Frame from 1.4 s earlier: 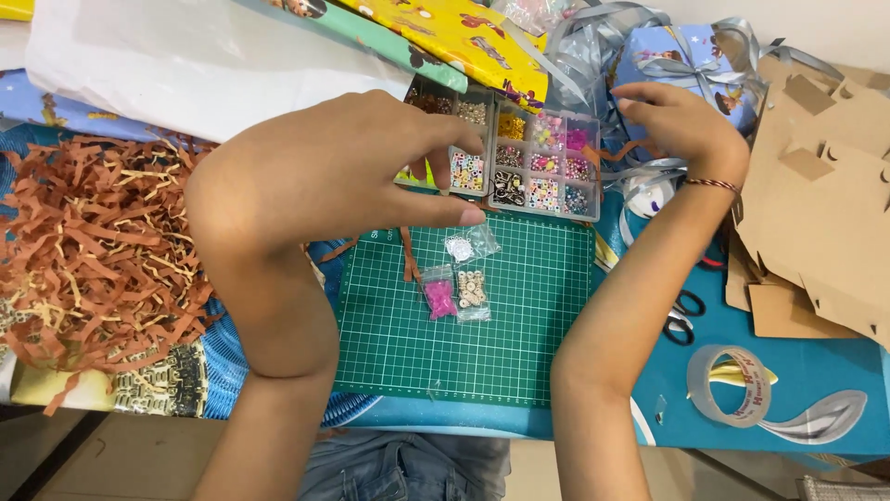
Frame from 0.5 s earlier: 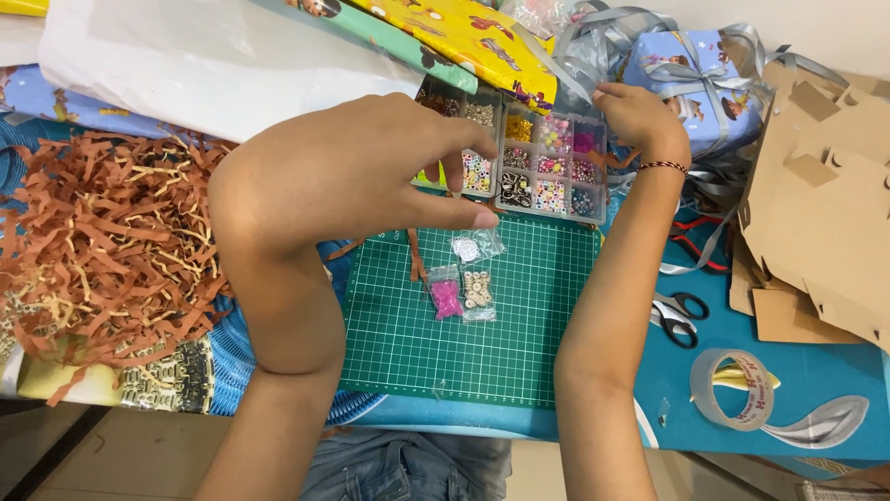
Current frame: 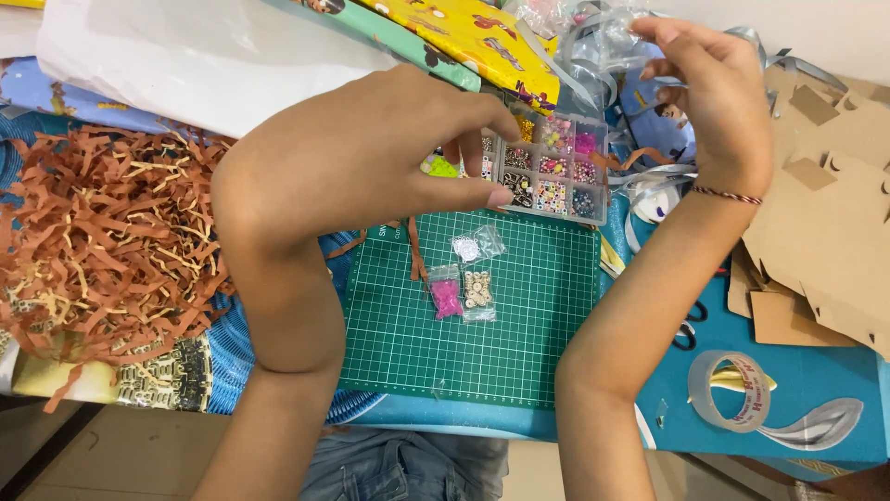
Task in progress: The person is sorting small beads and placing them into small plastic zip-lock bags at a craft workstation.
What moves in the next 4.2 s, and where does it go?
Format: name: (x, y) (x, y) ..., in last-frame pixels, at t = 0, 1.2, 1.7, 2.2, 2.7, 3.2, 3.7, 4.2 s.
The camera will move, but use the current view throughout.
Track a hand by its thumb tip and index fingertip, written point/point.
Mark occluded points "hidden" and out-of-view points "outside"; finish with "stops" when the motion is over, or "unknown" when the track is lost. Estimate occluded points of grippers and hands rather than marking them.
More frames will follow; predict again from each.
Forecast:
small clear zip-lock bag: (612, 45) (611, 72) (577, 105) (579, 146) (587, 172) (579, 161) (566, 173) (554, 164)
right hand: (662, 35)/(635, 33) (640, 89)/(644, 115) (612, 93)/(605, 146) (840, 182)/(634, 155) (739, 215)/(595, 180) (669, 212)/(556, 176) (646, 230)/(587, 262) (572, 267)/(580, 252)

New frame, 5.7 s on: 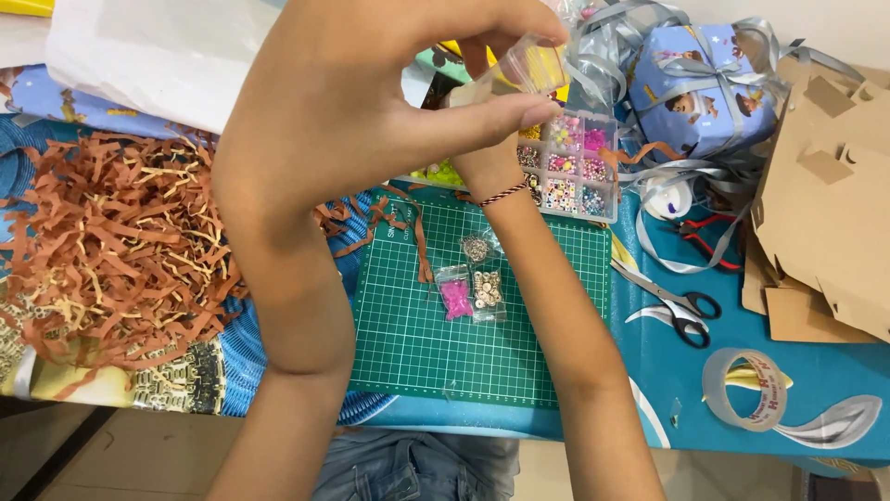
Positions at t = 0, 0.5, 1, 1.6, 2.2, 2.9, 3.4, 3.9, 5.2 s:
left hand: (547, 105)/(547, 43) (540, 112)/(543, 43) (537, 100)/(540, 46) (531, 101)/(534, 42) (536, 103)/(537, 40) (544, 113)/(541, 47) (541, 113)/(542, 48) (539, 114)/(536, 58) (536, 121)/(537, 64)
right hand: (465, 134)/(468, 145) (473, 139)/(474, 145) (486, 155)/(485, 160) (493, 161)/(491, 165) (501, 160)/(498, 163) (507, 169)/(502, 171) (506, 170)/(499, 172) (506, 173)/(499, 174) (495, 155)/(484, 158)

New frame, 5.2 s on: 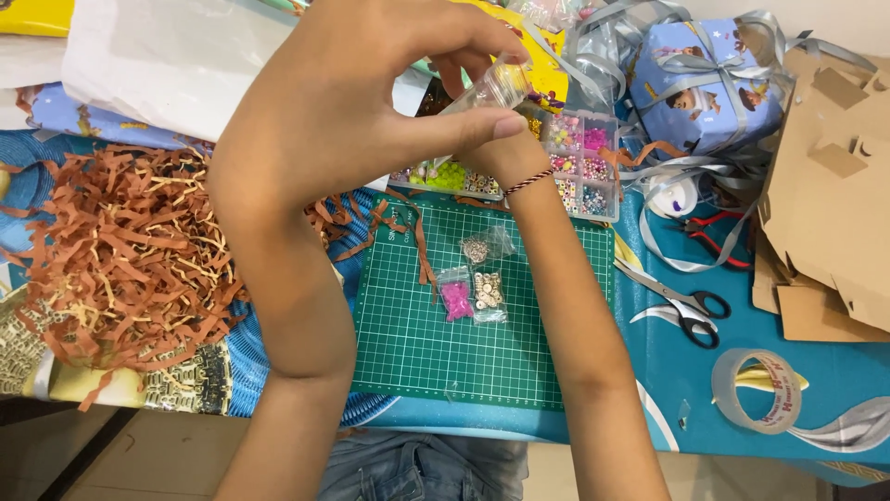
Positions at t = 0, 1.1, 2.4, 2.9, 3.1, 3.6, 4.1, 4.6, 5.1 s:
small clear zip-lock bag: (494, 89) (417, 120) (440, 108) (439, 109) (438, 110) (442, 97) (444, 98) (450, 94) (469, 93)
purple pearl beads: hidden hidden (482, 86) (504, 84) (506, 78) hidden hidden hidden hidden
left hand: (514, 120)/(514, 64) (431, 141)/(427, 128) (450, 143)/(446, 112) (447, 142)/(444, 115) (449, 141)/(444, 113) (456, 127)/(473, 81) (460, 123)/(473, 53) (468, 115)/(493, 12) (489, 116)/outside
right hand: (495, 156)/(484, 160) (477, 99)/(485, 113) (452, 101)/(448, 91) (447, 108)/(445, 94) (456, 91)/(448, 84) (466, 63)/outside (501, 31)/outside (500, 46)/outside (533, 12)/outside

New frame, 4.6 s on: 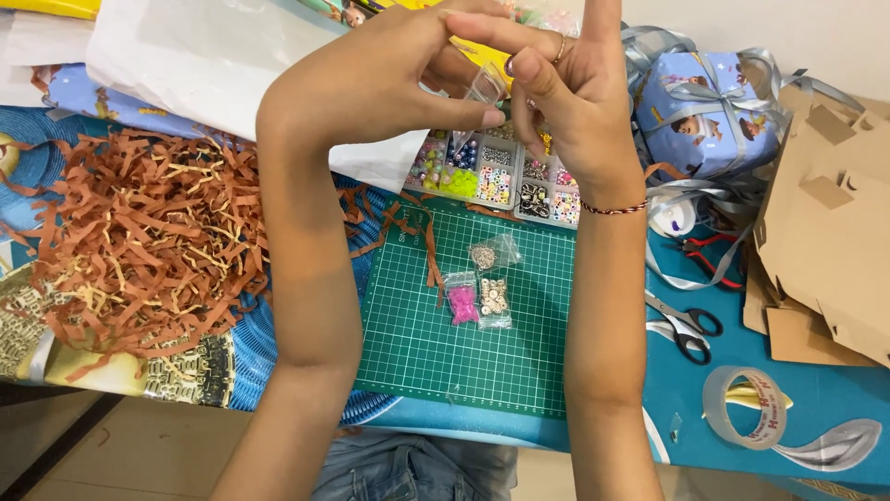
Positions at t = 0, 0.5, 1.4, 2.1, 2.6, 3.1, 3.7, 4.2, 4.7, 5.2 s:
small clear zip-lock bag: (481, 97) (500, 98) (515, 102) (581, 81) (580, 112) (545, 175) (532, 112) (508, 106) (518, 109) (518, 109)
purple pearl beads: hidden hidden (512, 111) (568, 109) (561, 142) (532, 192) (514, 148) hidden hidden hidden
left hand: (498, 118)/(528, 24) (517, 120)/outside (539, 66)/outside (558, 31)/(587, 18) (570, 37)/(607, 38) (540, 148)/(586, 146) (542, 132)/(548, 109) (527, 121)/(530, 91) (522, 144)/(541, 79) (524, 130)/(542, 86)
right hand: (533, 56)/outside (564, 27)/outside (549, 58)/(563, 60) (623, 36)/(646, 73) (624, 63)/(647, 114) (592, 131)/(580, 138) (610, 84)/(595, 90) (487, 116)/(480, 106) (481, 149)/(477, 132) (485, 171)/(478, 151)

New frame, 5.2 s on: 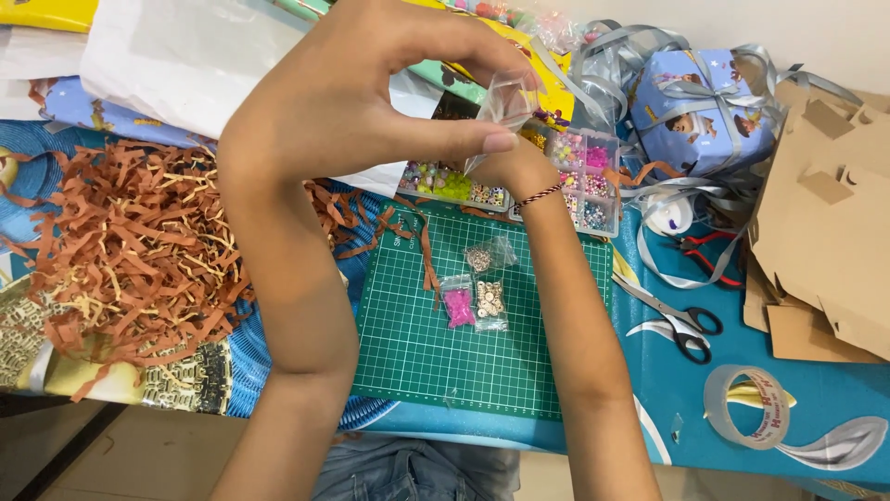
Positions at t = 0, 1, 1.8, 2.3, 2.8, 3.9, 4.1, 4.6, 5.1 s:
small clear zip-lock bag: (501, 114) (491, 114) (484, 116) (480, 116) (463, 119) (502, 131) (499, 129) (502, 118) (526, 85)
purple pearl beads: hidden hidden hidden hidden hidden (491, 161) (489, 160) (499, 130) (523, 92)
left hand: (507, 135)/(523, 91) (500, 132)/(510, 97) (490, 140)/(499, 97) (489, 141)/(497, 108) (468, 153)/(469, 120) (502, 156)/(512, 136) (497, 150)/(518, 126) (509, 92)/(555, 60) (530, 110)/(511, 126)
right hand: (480, 174)/(473, 154) (474, 168)/(470, 163) (467, 169)/(471, 164) (467, 159)/(461, 155) (497, 125)/(495, 121) (510, 77)/(510, 67) (508, 84)/(505, 79) (531, 63)/(534, 68) (573, 64)/(571, 67)

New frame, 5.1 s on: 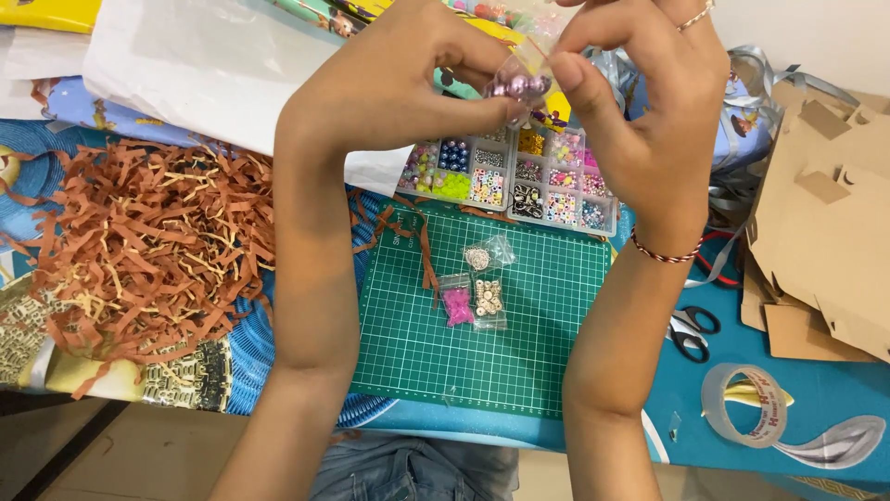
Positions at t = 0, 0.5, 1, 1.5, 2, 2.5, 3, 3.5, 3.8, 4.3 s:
small clear zip-lock bag: (521, 81) (520, 99) (544, 80) (570, 77) (562, 87) (556, 86) (565, 91) (549, 158) (534, 112) (510, 84)
purple pearl beads: (519, 88) (513, 112) (536, 99) (563, 99) (552, 109) (542, 126) (553, 125) (538, 172) (517, 142) (500, 114)
left hand: (526, 105)/(508, 122) (538, 64)/(518, 105) (553, 58)/(478, 87) (553, 72)/(529, 93) (558, 79)/(540, 92) (578, 98)/(546, 105) (582, 101)/(592, 94) (547, 166)/(579, 127) (524, 134)/(564, 87) (511, 90)/(536, 65)
right hand: (567, 60)/(566, 64) (562, 72)/(539, 93) (588, 59)/(590, 66) (620, 53)/(624, 66) (593, 60)/(600, 80) (589, 70)/(597, 67) (629, 64)/(613, 78) (611, 116)/(575, 122) (622, 25)/(602, 50) (483, 156)/(482, 112)

